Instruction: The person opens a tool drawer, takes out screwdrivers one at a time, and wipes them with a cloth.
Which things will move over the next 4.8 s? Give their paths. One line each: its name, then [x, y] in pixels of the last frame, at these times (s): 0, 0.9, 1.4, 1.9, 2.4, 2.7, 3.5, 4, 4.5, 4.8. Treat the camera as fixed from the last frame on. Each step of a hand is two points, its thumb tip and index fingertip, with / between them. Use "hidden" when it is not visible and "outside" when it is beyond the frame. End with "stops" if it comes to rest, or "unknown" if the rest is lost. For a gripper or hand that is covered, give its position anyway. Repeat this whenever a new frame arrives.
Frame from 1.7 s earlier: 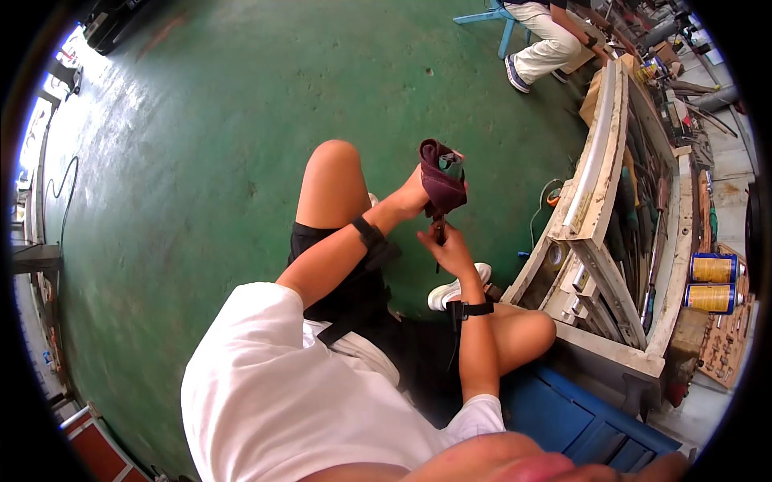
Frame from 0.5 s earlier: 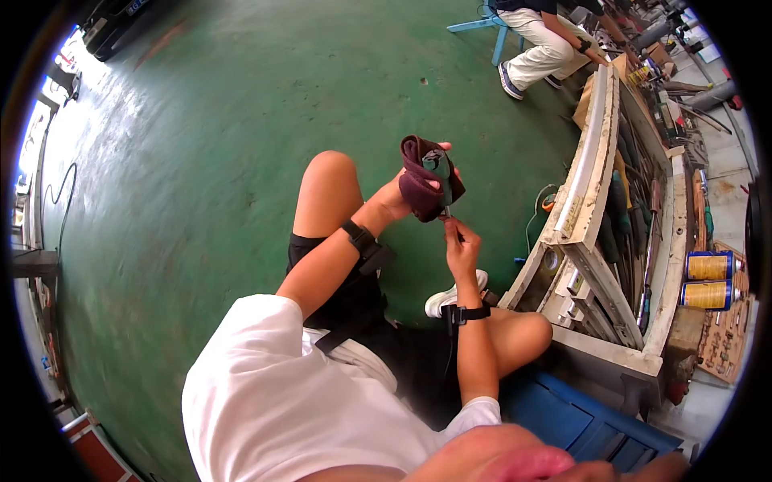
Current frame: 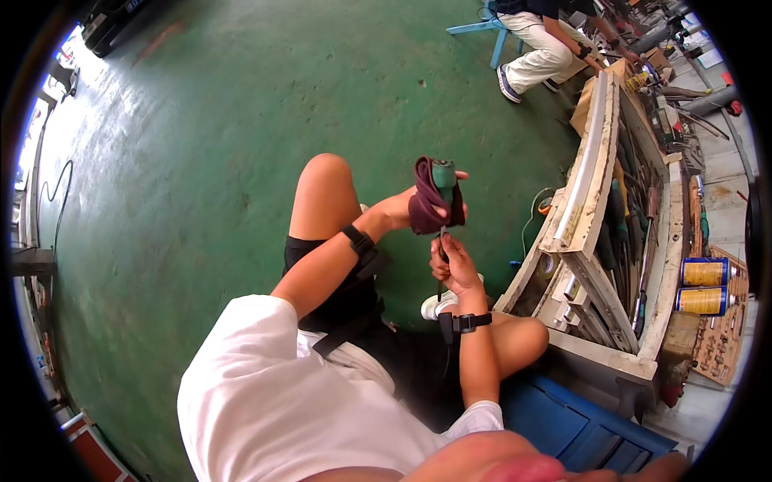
maroon cloth: [428, 202] [437, 195] [424, 184] [418, 176] [422, 183] [442, 199] [448, 219] [429, 198] [500, 123] [563, 220]
large green-handled screwdriver: [444, 181] [446, 177] [434, 168] [453, 191] [431, 172] [448, 224] [442, 227] [450, 248] [610, 263] [608, 241]
left hand: [446, 212]/[460, 171] [455, 198]/[457, 163] [444, 178]/[431, 146] [418, 152]/[434, 149] [448, 186]/[436, 155] [463, 201]/[462, 164] [413, 210]/[448, 205] [397, 182]/[425, 168] [513, 134]/[507, 93] [568, 252]/[588, 196]
right hand: [446, 233]/[434, 250] [449, 236]/[434, 245] [445, 228]/[435, 243] [452, 235]/[441, 248] [445, 229]/[438, 244] [450, 231]/[442, 245] [450, 239]/[453, 244] [486, 307]/[489, 310] [628, 316]/[631, 318] [630, 287]/[635, 287]

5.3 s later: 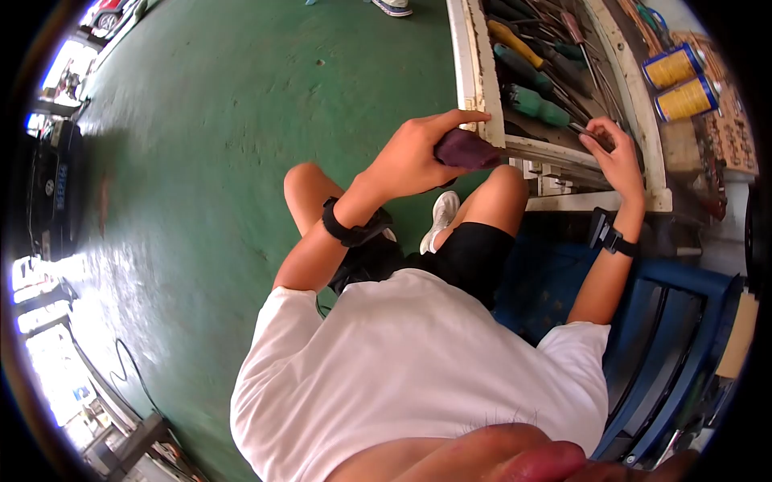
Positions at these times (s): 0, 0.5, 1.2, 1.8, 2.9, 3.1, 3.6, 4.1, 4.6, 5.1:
maroon cloth: [464, 149] [467, 150] [466, 151] [466, 155] [467, 153] [467, 153] [386, 127] [329, 193] [353, 175] [333, 138]
large green-handled screwdriver: [537, 106] [531, 114] [524, 116] [524, 116] [524, 116] [524, 116] [524, 116] [524, 116] [524, 116] hidden
green and black screwdriver: hidden hidden hidden hidden [526, 99] [550, 66] [658, 59] [344, 164] [334, 144] [319, 104]
left hand: [464, 164]/[490, 118] [464, 163]/[488, 118] [464, 162]/[487, 117] [463, 164]/[485, 116] [465, 166]/[484, 118] [466, 165]/[483, 119] [334, 94]/[375, 85] [275, 174]/[324, 133] [360, 178]/[339, 121] [334, 125]/[331, 115]
right hand: [583, 135]/[591, 133] [580, 139]/[589, 135] [537, 114]/[534, 103] [518, 133]/[519, 118] [530, 102]/[523, 78] [559, 65]/[549, 42] [691, 72]/[672, 36] [355, 178]/[358, 148] [363, 184]/[366, 165] [368, 158]/[381, 165]

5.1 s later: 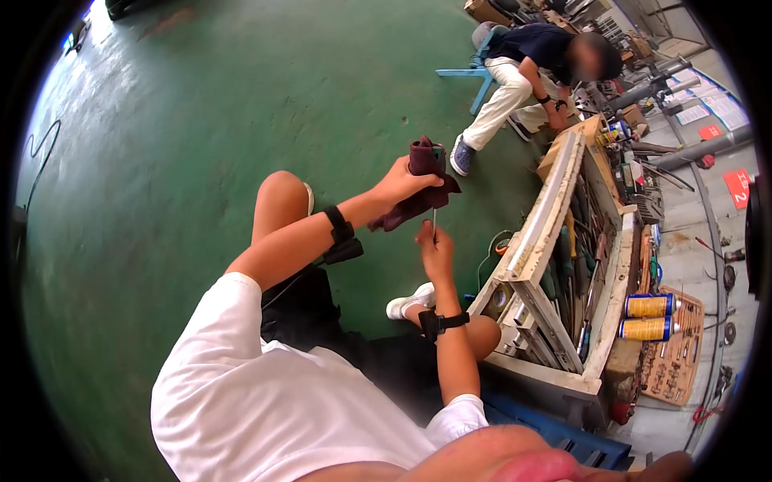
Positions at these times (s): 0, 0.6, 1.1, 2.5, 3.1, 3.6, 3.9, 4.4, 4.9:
maroon cloth: [425, 187] [396, 182] [379, 155] [411, 179] [404, 224] [399, 215] [407, 247] [407, 226] [400, 209]
green and black screwdriver: [437, 157] [402, 178] [392, 176] [409, 206] [412, 220] [414, 231] [381, 198] [387, 184] [422, 200]
left hand: [439, 181]/[438, 172] [386, 142]/[424, 163] [365, 127]/[403, 138] [415, 185]/[429, 158] [385, 220]/[409, 209] [385, 208]/[413, 201] [395, 231]/[420, 228] [392, 217]/[420, 206] [415, 196]/[388, 211]
right hand: [424, 223]/[422, 236] [414, 219]/[414, 248] [411, 219]/[406, 237] [415, 224]/[415, 236] [412, 235]/[416, 246] [421, 235]/[422, 247] [417, 242]/[414, 250] [420, 234]/[418, 244] [454, 222]/[471, 223]

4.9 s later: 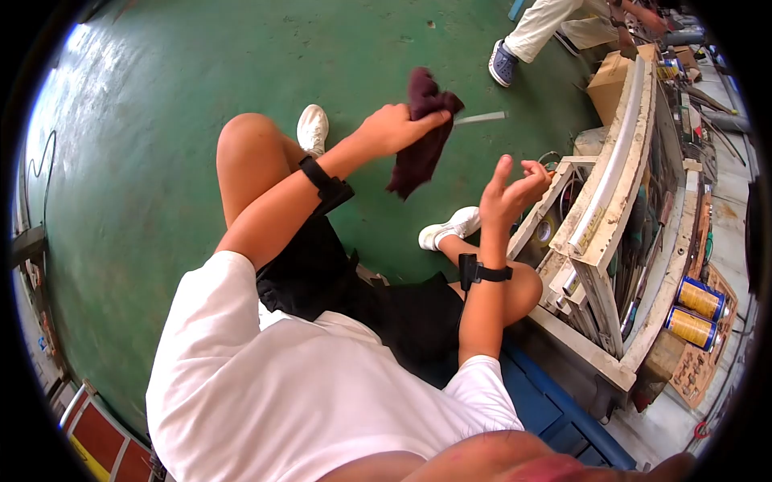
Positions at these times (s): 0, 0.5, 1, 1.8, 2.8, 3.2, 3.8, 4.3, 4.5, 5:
maroon cloth: [423, 135] [455, 124] [472, 127] [483, 127] [468, 159] [488, 168] [513, 388] outside [447, 476] [482, 452]
green and black screwdriver: [454, 122] [479, 124] [455, 159] [450, 151] [452, 136] [592, 169] [657, 249] [645, 236] stops
left hand: [443, 118]/[409, 137] [465, 129]/[438, 159] [438, 172]/[445, 149] [449, 166]/[445, 132] [457, 155]/[460, 132] [601, 204]/[633, 195] [656, 253]/[663, 261] [650, 246]/[651, 223] [646, 222]/[651, 209] [639, 208]/[645, 202]
right hand: [498, 155]/[521, 159] [473, 142]/[468, 143] [484, 137]/[488, 122] [499, 139]/[499, 126] [483, 154]/[482, 135] [497, 175]/[503, 150] [513, 400]/[528, 385] outside outside [507, 465]/[501, 458]

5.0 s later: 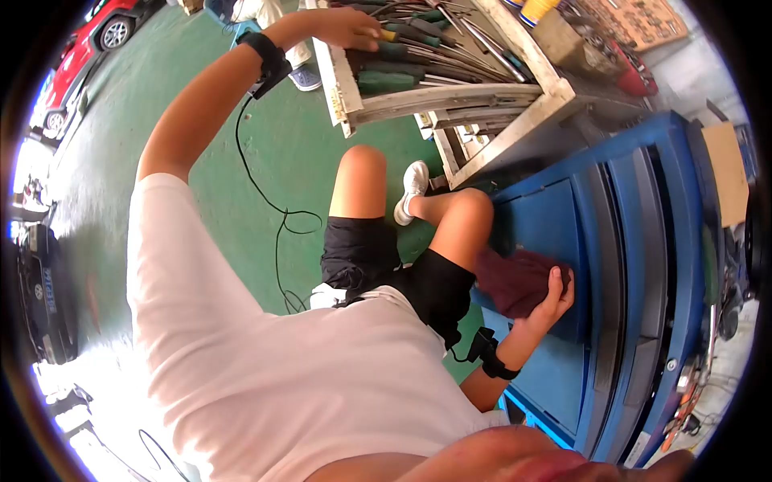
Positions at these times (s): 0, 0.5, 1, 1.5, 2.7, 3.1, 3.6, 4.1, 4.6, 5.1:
maroon cloth: [519, 281] [478, 223] [456, 163] [404, 137] [410, 129] [402, 134] [407, 169] [308, 207] [263, 186] [271, 134]
long yellow-handled screwdriver: [386, 35] [386, 35] [386, 35] [368, 31] [363, 5] [300, 36] [268, 145] [291, 229] [262, 216] [270, 166]
left hand: [372, 42]/[379, 31] [360, 53]/[361, 33] [371, 49]/[372, 34] [351, 36]/[351, 28] [345, 11]/outside [277, 46]/[289, 34] [274, 165]/[271, 158] [317, 241]/[317, 238] [284, 220]/[275, 213] [292, 166]/[289, 174]
right hand: [557, 267]/[549, 267] [512, 202]/[508, 203] [487, 135]/[490, 131] [415, 114]/[425, 83] [412, 113]/[423, 84] [408, 119]/[427, 87] [421, 125]/[429, 125] [309, 193]/[303, 159] [245, 170]/[249, 179] [261, 114]/[262, 138]

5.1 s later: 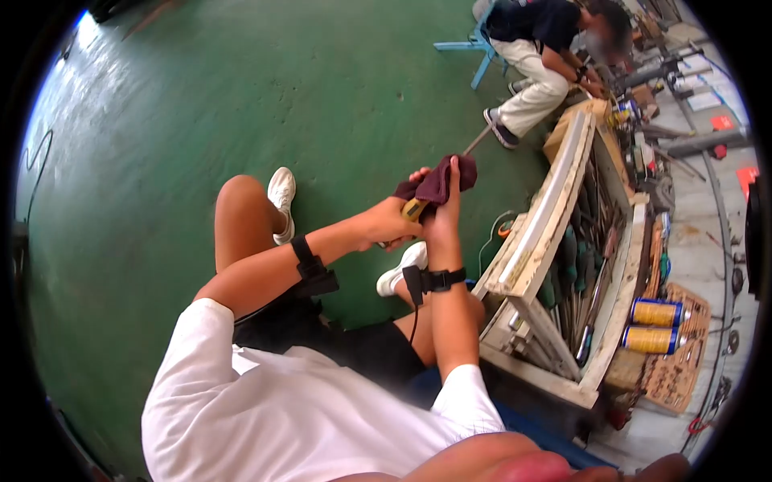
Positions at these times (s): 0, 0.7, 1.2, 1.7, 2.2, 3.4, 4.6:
maroon cloth: [439, 181] [406, 182] [431, 181] [419, 180] [422, 180] [430, 176] [469, 185]
long yellow-handled screwdriver: [413, 208] [380, 193] [401, 203] [392, 193] [395, 198] [371, 207] [338, 186]
left hand: [424, 233]/[411, 230] [377, 210]/[366, 196] [417, 233]/[401, 212] [396, 227]/[383, 192] [391, 222]/[380, 198] [372, 229]/[364, 222] [331, 195]/[326, 186]
right hand: [459, 160]/[430, 170] [413, 165]/[404, 168] [445, 166]/[433, 162] [428, 166]/[409, 162] [421, 169]/[418, 158] [422, 161]/[423, 160] [475, 167]/[477, 164]

